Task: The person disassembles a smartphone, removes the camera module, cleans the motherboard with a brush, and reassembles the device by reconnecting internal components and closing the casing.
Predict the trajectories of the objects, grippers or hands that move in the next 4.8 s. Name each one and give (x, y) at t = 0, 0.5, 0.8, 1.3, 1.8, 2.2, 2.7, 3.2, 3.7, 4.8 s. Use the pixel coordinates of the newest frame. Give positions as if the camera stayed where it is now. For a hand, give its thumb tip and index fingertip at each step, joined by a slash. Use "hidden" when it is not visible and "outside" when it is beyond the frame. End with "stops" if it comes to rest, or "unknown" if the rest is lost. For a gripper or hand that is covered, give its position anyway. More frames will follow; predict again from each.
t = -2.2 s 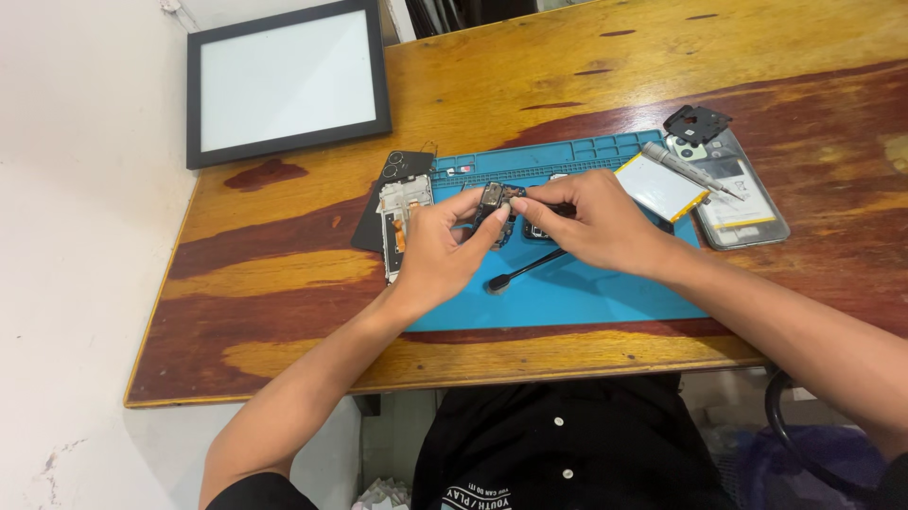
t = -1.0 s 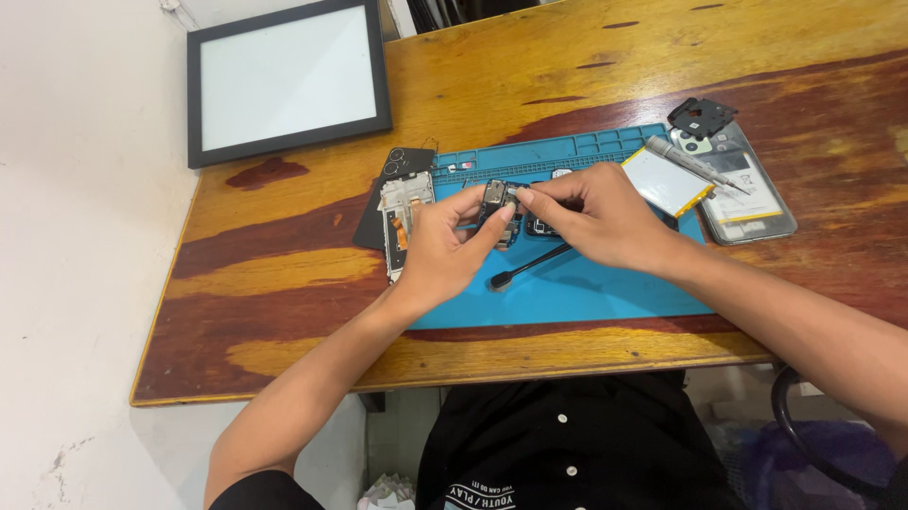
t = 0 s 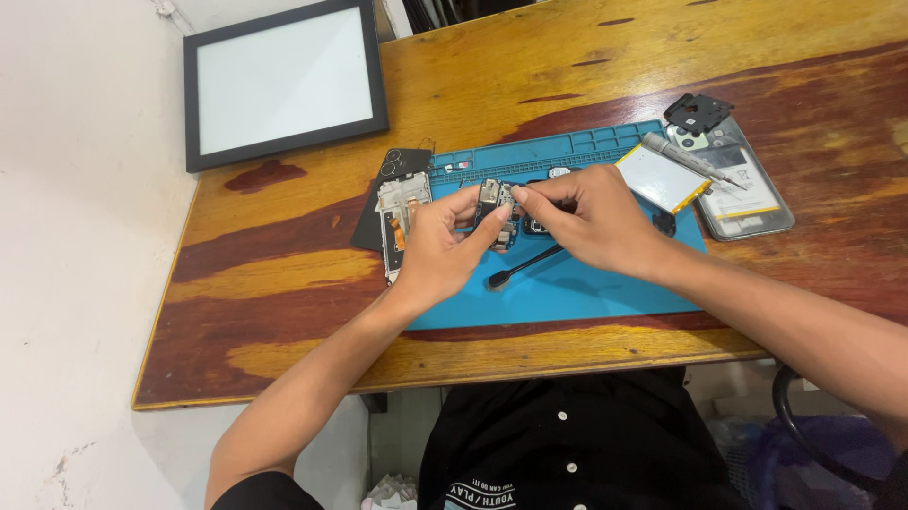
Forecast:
smartphone motherboard: (495, 213) (500, 205) (504, 202) (510, 194) (511, 191) (505, 187) (499, 189) (483, 260) (391, 332) (402, 323)
thin metal pry tool: (550, 198) (555, 193) (559, 188) (563, 181) (565, 174) (558, 171) (554, 171) (546, 250) (448, 329) (449, 328)
left hand: (507, 212)/(518, 200) (512, 204)/(522, 193) (515, 202)/(527, 189) (520, 193)/(532, 182) (524, 188)/(535, 176) (516, 184)/(528, 172) (512, 188)/(521, 178) (485, 256)/(488, 230) (396, 336)/(395, 302) (404, 324)/(401, 295)
right hand: (523, 194)/(526, 209) (526, 187)/(538, 206) (530, 187)/(542, 208) (534, 177)/(548, 203) (536, 178)/(538, 192) (529, 176)/(529, 184) (528, 176)/(529, 188) (529, 251)/(527, 241) (433, 338)/(440, 323) (428, 336)/(431, 338)

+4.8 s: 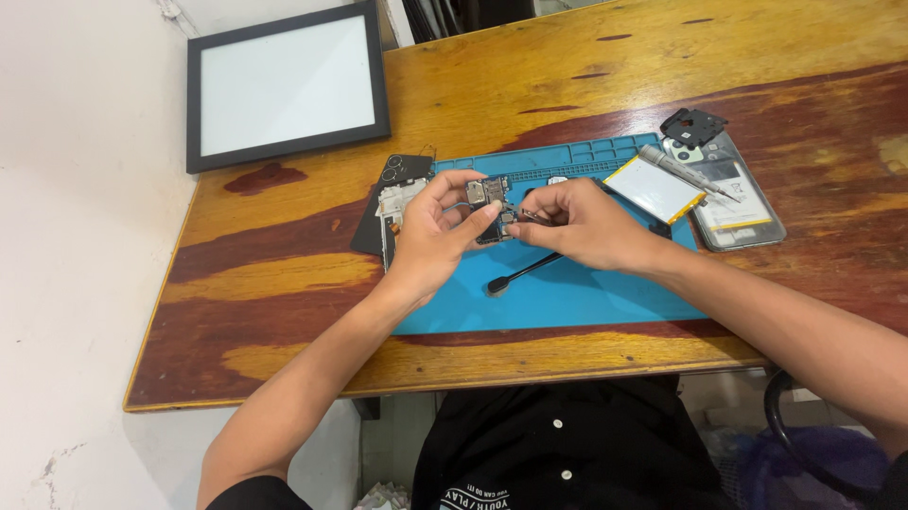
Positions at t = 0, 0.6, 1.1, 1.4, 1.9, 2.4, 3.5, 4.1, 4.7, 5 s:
smartphone motherboard: (491, 210) (504, 215) (512, 215) (500, 198) (530, 225) (529, 229) (648, 183) outside hidden hidden
thin metal pry tool: (542, 220) (552, 221) (560, 225) (586, 187) (633, 187) (623, 201) outside stops
left hand: (496, 207)/(490, 180) (511, 214)/(503, 183) (519, 215)/(512, 182) (513, 210)/(509, 184) (512, 265)/(551, 270) (530, 280)/(554, 282) (622, 242)/(693, 237) outside unknown
right hand: (515, 233)/(515, 238) (528, 240)/(536, 249) (538, 252)/(543, 249) (578, 199)/(574, 201) (635, 203)/(620, 184) (639, 215)/(623, 200) (691, 157)/(667, 184) outside unknown

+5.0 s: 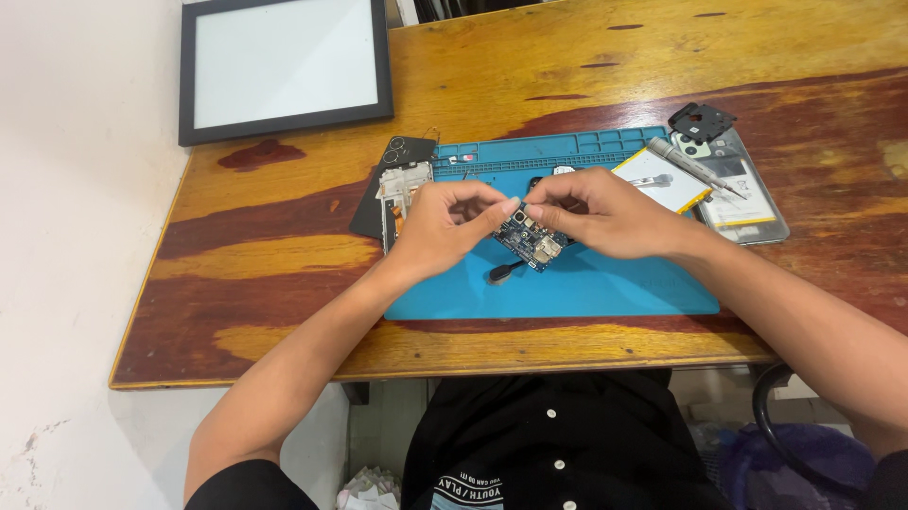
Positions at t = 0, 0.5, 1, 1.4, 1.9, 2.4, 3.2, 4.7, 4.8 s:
smartphone motherboard: (529, 235) (559, 207) (517, 205) (529, 189) (490, 156) (488, 160) (500, 172) (464, 166) (460, 166)
black cleaning brush: (559, 248) (559, 248) (559, 248) (559, 248) (567, 225) (570, 135) (563, 149) (561, 139) (553, 145)
left hand: (511, 209)/(513, 212) (537, 177)/(538, 184) (510, 194)/(504, 194) (527, 203)/(526, 193) (485, 144)/(500, 147) (496, 159)/(504, 148) (510, 173)/(520, 163) (476, 167)/(489, 151) (471, 170)/(484, 153)
right hand: (531, 215)/(527, 227) (575, 208)/(576, 220) (529, 202)/(530, 208) (541, 189)/(537, 192) (566, 243)/(571, 226) (578, 149)/(586, 139) (564, 161)/(564, 147) (567, 148)/(570, 139) (559, 156)/(563, 148)

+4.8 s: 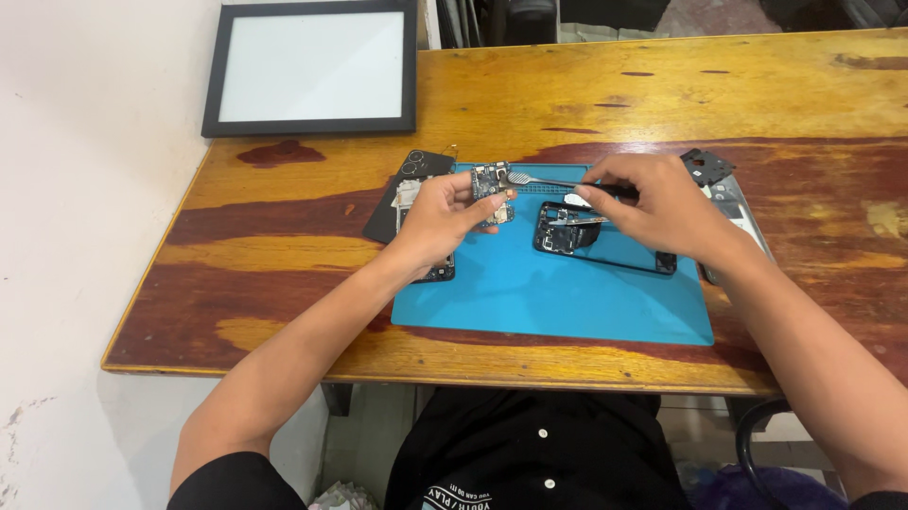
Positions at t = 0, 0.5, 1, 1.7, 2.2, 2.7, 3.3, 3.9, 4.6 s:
smartphone motherboard: (491, 193) (489, 191) (490, 196) (487, 189) (484, 191) (488, 205) (484, 211) (499, 251) (495, 267)
thin metal pry tool: (597, 220) (597, 220) (597, 220) (597, 220) (597, 220) (605, 224) (584, 204) (545, 227) (528, 236)
black cleaning brush: (579, 186) (576, 185) (598, 180) (560, 284) (527, 307) stops
left hand: (502, 198)/(513, 184) (490, 195)/(501, 186) (497, 201)/(504, 192) (490, 191)/(496, 179) (483, 187)/(489, 177) (490, 187)/(499, 183) (493, 209)/(498, 199) (509, 256)/(515, 230) (503, 273)/(498, 227)
right hand: (583, 196)/(586, 188) (581, 196)/(588, 188) (601, 190)/(607, 183) (562, 304)/(563, 287) (613, 224)/(611, 210) (612, 232)/(606, 224) (597, 210)/(600, 202) (527, 238)/(528, 247) (509, 246)/(519, 258)

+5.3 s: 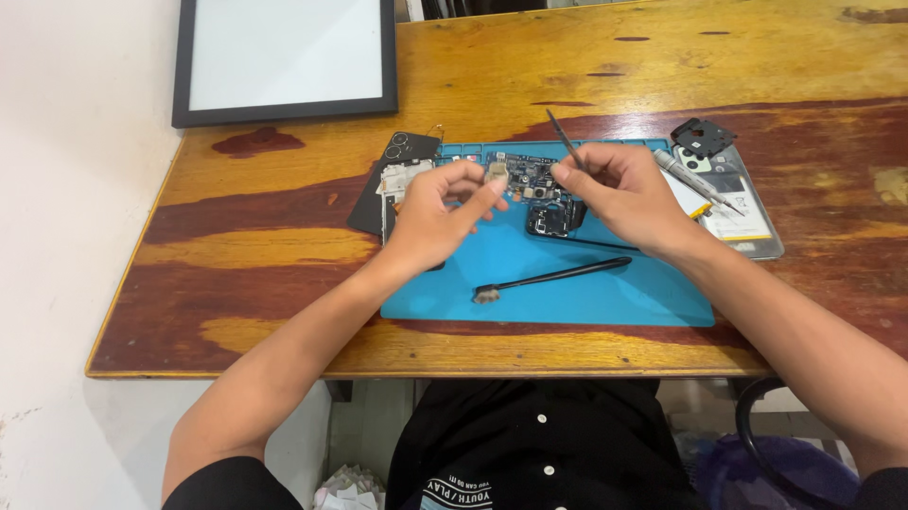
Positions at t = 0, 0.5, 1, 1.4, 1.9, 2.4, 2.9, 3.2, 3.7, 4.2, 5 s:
smartphone motherboard: (524, 176) (516, 179) (514, 181) (512, 182) (498, 194) (500, 200) (503, 207) (503, 207) (506, 209) (509, 213) (477, 188)
thin metal pry tool: (575, 154) (560, 170) (578, 192) (577, 192) (565, 203) (565, 207) (567, 209) (568, 210) (572, 213) (576, 216) (584, 170)
left hand: (502, 186)/(498, 197) (490, 177)/(495, 180) (491, 176)/(496, 178) (497, 186)/(495, 175) (518, 202)/(514, 186) (520, 207)/(511, 187) (523, 210)/(514, 190) (522, 210)/(513, 191) (528, 212)/(518, 193) (531, 215)/(520, 194) (491, 175)/(490, 169)
right hand: (558, 174)/(556, 186) (551, 190)/(549, 203) (545, 198)/(543, 211) (545, 201)/(542, 211) (540, 213)/(539, 223) (542, 216)/(541, 225) (544, 217)/(543, 225) (544, 216)/(543, 225) (547, 219)/(546, 227) (549, 222)/(547, 231) (583, 173)/(584, 173)

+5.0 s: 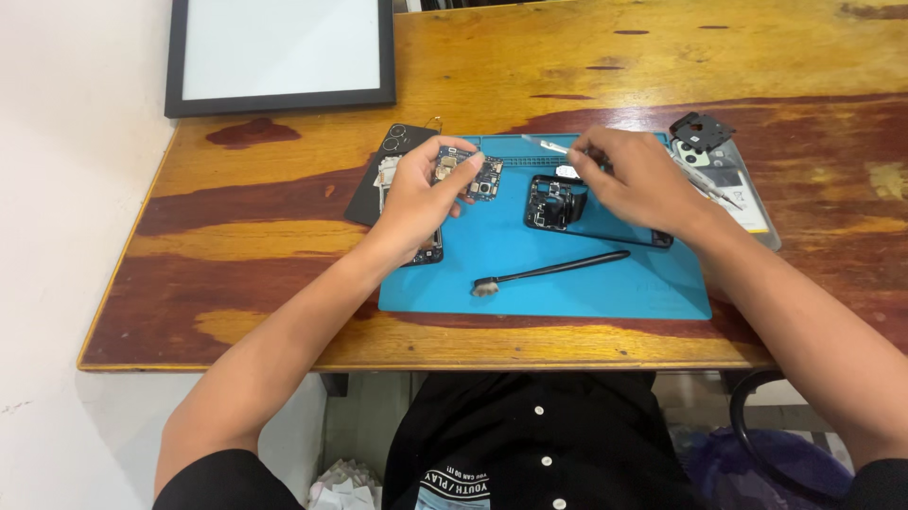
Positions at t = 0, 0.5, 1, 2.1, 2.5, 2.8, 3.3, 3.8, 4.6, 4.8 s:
thin metal pry tool: (573, 153) (557, 175) (560, 160) (514, 139) stops
black cleaning brush: (550, 269) (550, 269) (550, 269) (528, 170) (538, 166) (547, 158) (530, 164) (531, 165) (540, 141) (541, 143)
left hand: (481, 159)/(481, 154) (469, 162)/(460, 136) (490, 162)/(485, 147) (489, 160)/(475, 138) (490, 160)/(475, 139) (488, 160)/(474, 140) (484, 161)/(469, 139) stops
right hand: (574, 158)/(575, 160) (562, 180)/(562, 169) (566, 176)/(563, 164) (529, 191)/(531, 182) (544, 187)/(538, 180) (552, 176)/(546, 173) (534, 185)/(528, 179) (537, 187)/(529, 182) (552, 163)/(544, 160) (553, 165)/(547, 159)

